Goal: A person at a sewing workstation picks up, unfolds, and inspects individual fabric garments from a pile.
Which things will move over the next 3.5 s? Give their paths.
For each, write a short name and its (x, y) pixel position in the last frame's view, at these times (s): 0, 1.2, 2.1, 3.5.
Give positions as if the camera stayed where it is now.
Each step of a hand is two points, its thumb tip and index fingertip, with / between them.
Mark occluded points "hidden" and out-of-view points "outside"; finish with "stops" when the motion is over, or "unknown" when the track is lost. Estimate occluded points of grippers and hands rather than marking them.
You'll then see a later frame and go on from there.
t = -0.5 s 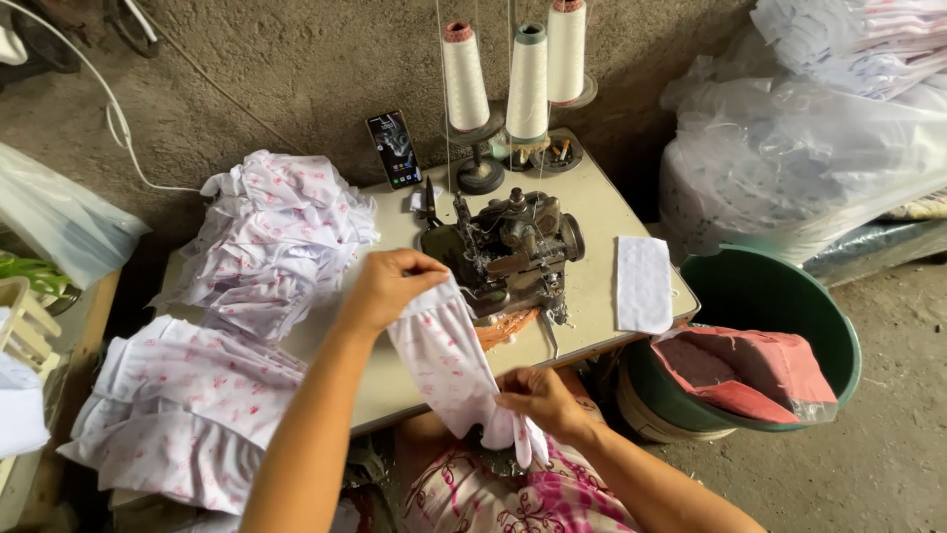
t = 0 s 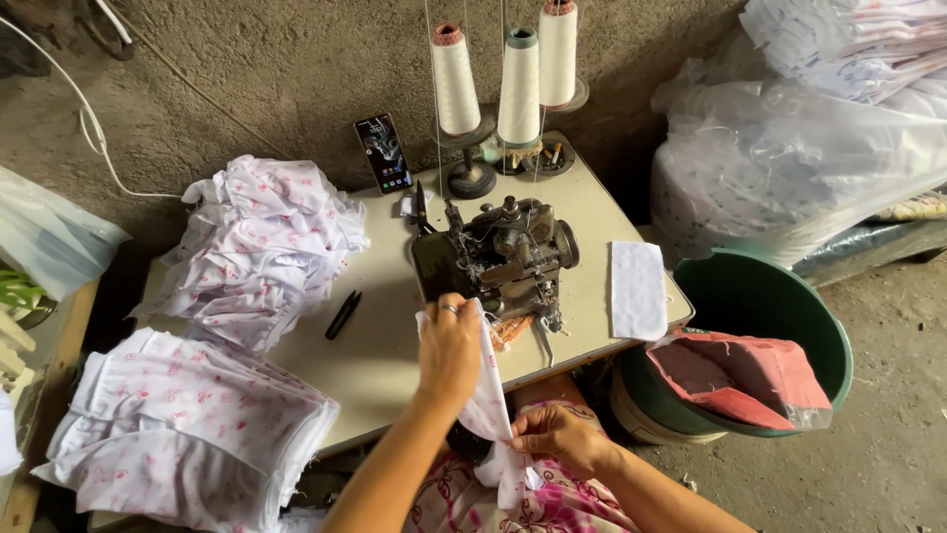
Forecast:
white garment with pink print: (488, 397) (489, 372) (470, 343) (447, 307)
left hand: (471, 319)/(471, 304) (486, 319)/(483, 300) (488, 326)/(487, 311) (404, 305)/(399, 282)
right hand: (511, 443)/(513, 439) (516, 411)/(517, 410) (486, 346)/(487, 343) (509, 364)/(512, 375)

